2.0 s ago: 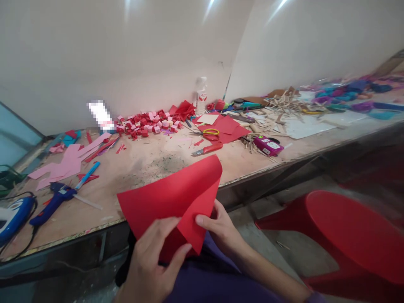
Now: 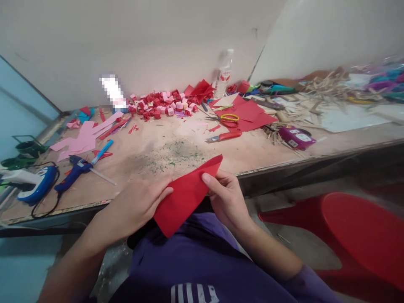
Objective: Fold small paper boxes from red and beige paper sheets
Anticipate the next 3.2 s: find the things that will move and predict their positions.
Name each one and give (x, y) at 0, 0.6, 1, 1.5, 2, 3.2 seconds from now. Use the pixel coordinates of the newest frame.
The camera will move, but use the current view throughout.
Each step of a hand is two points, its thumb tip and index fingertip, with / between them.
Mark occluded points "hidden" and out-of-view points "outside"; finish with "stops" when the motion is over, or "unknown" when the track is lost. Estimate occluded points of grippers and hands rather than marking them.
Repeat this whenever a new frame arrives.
red paper sheet: (184, 195) (185, 196) (183, 203) (184, 207) (182, 198) (171, 182)
left hand: (171, 188)/(175, 187) (175, 187)/(173, 190) (173, 193)/(175, 193) (172, 198)/(175, 198) (170, 186)/(173, 191) (152, 161)/(153, 170)
right hand: (201, 173)/(195, 174) (201, 173)/(197, 176) (206, 172)/(202, 179) (212, 167)/(205, 174) (194, 178)/(185, 177) (188, 181)/(187, 191)

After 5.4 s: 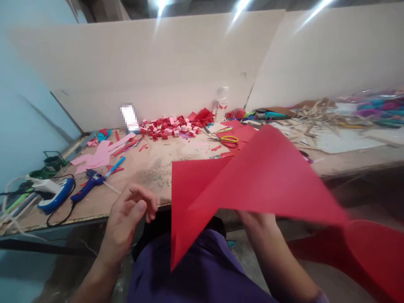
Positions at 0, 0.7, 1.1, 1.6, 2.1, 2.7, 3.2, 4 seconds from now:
red paper sheet: hidden (188, 189) (180, 216) (179, 214) (182, 212) (174, 224) (174, 228) (172, 225)
left hand: (143, 198)/(146, 197) (163, 189)/(164, 183) (150, 197)/(151, 198) (156, 197)/(153, 192) (153, 206)/(155, 204) (154, 210)/(157, 205) (145, 212)/(148, 215) (141, 213)/(142, 217)

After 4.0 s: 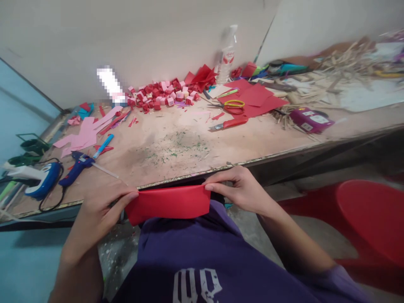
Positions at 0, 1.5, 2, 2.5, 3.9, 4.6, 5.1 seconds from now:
red paper sheet: (169, 204) (166, 195) (177, 166) (164, 161) (169, 195) (176, 195) (178, 194)
left hand: (134, 194)/(137, 197) (135, 180)/(139, 187) (143, 187)/(138, 160) (141, 173)/(132, 156) (158, 171)/(163, 171) (160, 187)/(164, 187) (164, 192)/(167, 195)
right hand: (204, 185)/(202, 189) (198, 188)/(196, 193) (215, 168)/(218, 172) (198, 169)/(189, 158) (167, 156)/(165, 159) (175, 156)/(174, 161) (175, 152)/(176, 154)

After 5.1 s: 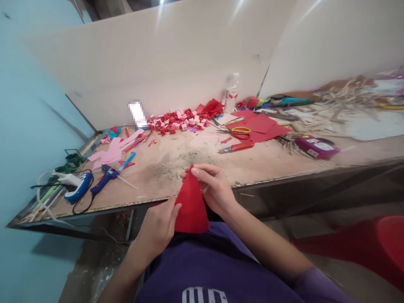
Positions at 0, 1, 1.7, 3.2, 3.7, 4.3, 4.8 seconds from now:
red paper sheet: (191, 206) (189, 205) (193, 208) (186, 217) (167, 174) (181, 179) (180, 171)
left hand: (178, 205)/(179, 209) (177, 205)/(178, 213) (179, 209)/(180, 215) (188, 175)/(188, 184) (147, 127)/(148, 132) (157, 155)/(153, 143) (157, 184)/(158, 181)
right hand: (191, 169)/(191, 171) (191, 173)/(192, 176) (197, 174)/(193, 177) (186, 188)/(180, 194) (204, 187)/(208, 200) (211, 178)/(210, 187) (217, 174)/(213, 176)

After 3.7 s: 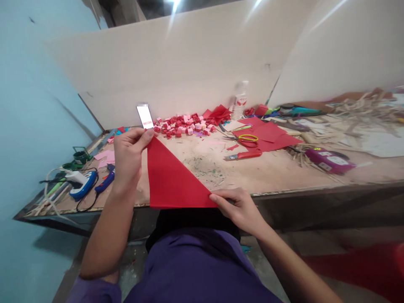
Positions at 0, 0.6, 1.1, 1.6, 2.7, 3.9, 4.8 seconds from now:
red paper sheet: (172, 178) (186, 184) (185, 176) (176, 202) (196, 209) (203, 232) (204, 194)
left hand: (156, 131)/(156, 135) (163, 158)/(160, 147) (162, 188)/(163, 185) unknown
right hand: (209, 194)/(212, 208) (216, 186)/(215, 195) (223, 182)/(219, 184) (231, 187)/(221, 178) (220, 195)/(218, 184) (226, 208)/(219, 204) (227, 174)/(225, 170)

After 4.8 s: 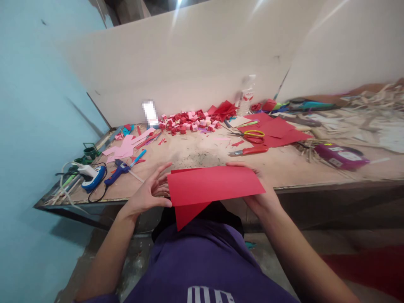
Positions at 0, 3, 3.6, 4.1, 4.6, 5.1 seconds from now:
red paper sheet: (208, 188) (200, 211) (184, 201) (177, 197) (188, 179) (192, 171)
left hand: (174, 206)/(172, 164) (181, 192)/(184, 195) (167, 183)/(168, 192) (154, 176)/(154, 181) (164, 198)/(161, 206) (162, 198)/(158, 213)
right hand: (231, 168)/(230, 165) (191, 197)/(193, 204) unknown

